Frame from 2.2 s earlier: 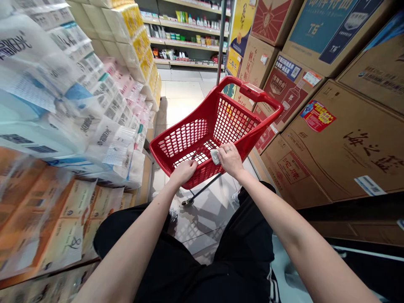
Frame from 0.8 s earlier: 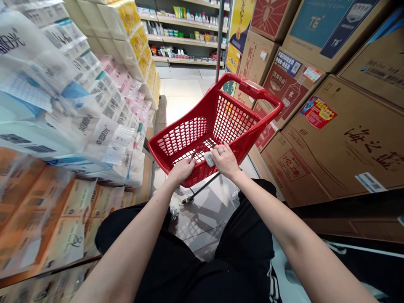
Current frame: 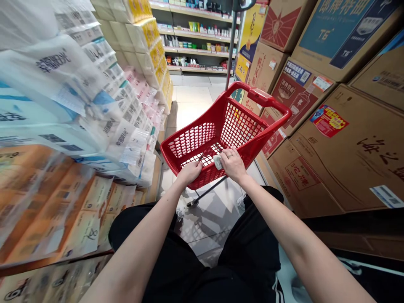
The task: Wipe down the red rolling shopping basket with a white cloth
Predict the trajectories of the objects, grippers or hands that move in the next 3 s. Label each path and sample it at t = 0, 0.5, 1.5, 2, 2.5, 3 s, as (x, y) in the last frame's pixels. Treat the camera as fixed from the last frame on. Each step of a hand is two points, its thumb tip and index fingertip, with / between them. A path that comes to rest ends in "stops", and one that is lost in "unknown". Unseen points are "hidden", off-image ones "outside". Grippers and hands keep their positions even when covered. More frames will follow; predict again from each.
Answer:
red rolling shopping basket: (218, 143) (218, 146) (213, 149) (211, 145) (210, 144) (209, 142)
white cloth: (218, 162) (225, 157) (212, 171) (216, 161) (220, 157) (216, 160)
left hand: (202, 163)/(202, 169) (198, 166)/(199, 172) (200, 173)/(201, 179) (198, 169)/(199, 177) (200, 167)/(201, 175) (192, 168)/(186, 175)
right hand: (221, 159)/(220, 156) (228, 153)/(228, 151) (215, 168)/(213, 166) (219, 160)/(219, 158) (223, 153)/(223, 153) (217, 154)/(218, 156)

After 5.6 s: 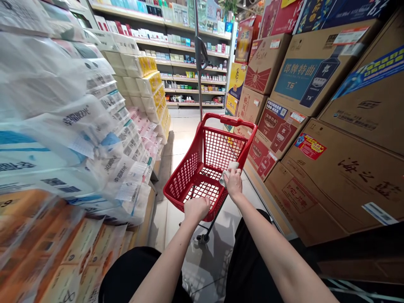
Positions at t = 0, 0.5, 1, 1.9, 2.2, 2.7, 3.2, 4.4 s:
red rolling shopping basket: (208, 168) (207, 170) (207, 169) (205, 170) (207, 169) (205, 168) (200, 167) (199, 168)
white cloth: (225, 177) (229, 173) (231, 178) (231, 182) (231, 183) (233, 187) (231, 183) (229, 186)
right hand: (226, 173)/(229, 171) (229, 173)/(236, 171) (228, 182)/(234, 181) unknown

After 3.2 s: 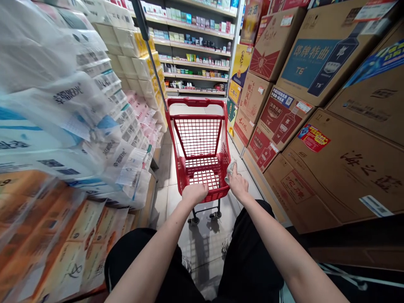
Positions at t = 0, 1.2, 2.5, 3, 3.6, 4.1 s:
white cloth: (230, 173) (228, 175) (215, 185) (219, 181) (206, 185) (214, 183)
left hand: (206, 185)/(202, 193) (205, 187)/(198, 196) (201, 180)/(195, 188) (196, 176)/(194, 180) (190, 178)/(188, 180) (189, 179)/(190, 177)
right hand: (229, 175)/(235, 166) (232, 188)/(228, 182) (217, 186)/(218, 183) (223, 180)/(222, 179) (210, 183)/(210, 184) (218, 183)/(218, 183)

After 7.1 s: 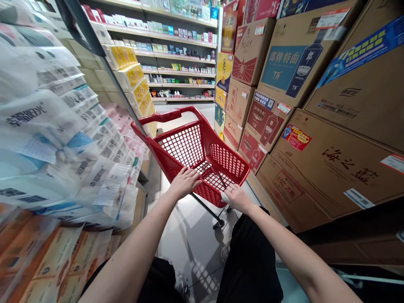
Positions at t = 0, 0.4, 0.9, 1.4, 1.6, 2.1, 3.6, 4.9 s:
red rolling shopping basket: (196, 159) (193, 159) (185, 162) (176, 168) (175, 168) (180, 168) (188, 168) (182, 166)
white cloth: (225, 197) (228, 192) (232, 184) (219, 183) (229, 183) (209, 181) stops
left hand: (203, 182)/(202, 178) (210, 182)/(206, 180) (197, 177)/(192, 177) (191, 182)/(188, 183) (186, 181)/(181, 183) (192, 183)/(188, 183) (193, 180)/(188, 182) (198, 182)/(200, 182)
right hand: (221, 201)/(226, 195) (226, 193)/(229, 191) (228, 186)/(232, 184) (217, 184)/(222, 182) (226, 184)/(231, 182) (207, 184)/(212, 180) (208, 180)/(210, 177) (210, 177)/(211, 177)

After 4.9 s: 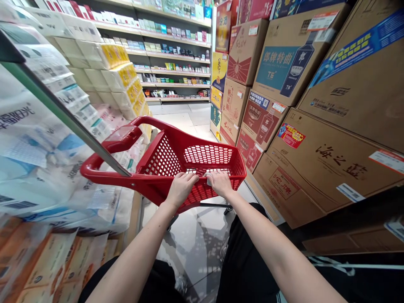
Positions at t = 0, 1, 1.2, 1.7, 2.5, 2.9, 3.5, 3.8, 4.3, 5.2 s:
white cloth: (209, 180) (197, 179) (203, 182) (198, 180) (205, 183) (200, 184) (227, 181) (226, 181) (226, 181) (214, 183)
left hand: (197, 181)/(198, 181) (190, 178)/(189, 181) (183, 180)/(188, 178) (186, 179)/(185, 180) (170, 181)/(168, 182) (170, 185)/(169, 185) (172, 182)/(171, 182) (174, 181)/(172, 182) (175, 181)/(173, 182) (177, 182)/(174, 183)
right hand: (208, 176)/(209, 176) (198, 183)/(197, 176) (204, 182)/(202, 175) (198, 181)/(196, 175) (204, 181)/(204, 178) (200, 184)/(200, 179) (227, 179)/(227, 175) (225, 180)/(225, 177) (223, 175)/(223, 178) (212, 177)/(213, 177)

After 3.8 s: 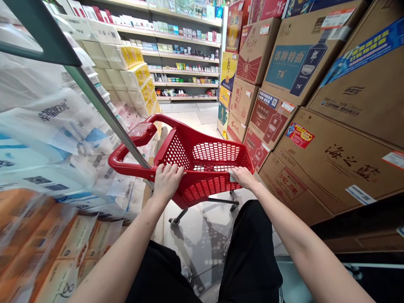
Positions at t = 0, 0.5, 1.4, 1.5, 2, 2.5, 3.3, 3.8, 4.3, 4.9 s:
white cloth: (232, 176) (233, 176) (221, 178) (221, 176) (224, 173) (224, 173) (231, 174) (236, 175) (235, 175) (223, 174)
left hand: (185, 173)/(183, 174) (186, 173)/(184, 174) (188, 174)/(185, 174) (188, 174)/(185, 174) (192, 172)/(189, 172) (193, 171)/(190, 172) (191, 173)/(188, 173) (195, 173)/(192, 173) (193, 172)/(190, 172) (205, 173)/(199, 173)
right hand: (231, 175)/(232, 173) (230, 170)/(230, 173) (219, 171)/(221, 172) (220, 175)/(220, 171) (225, 176)/(225, 171) (225, 171)/(226, 170) unknown

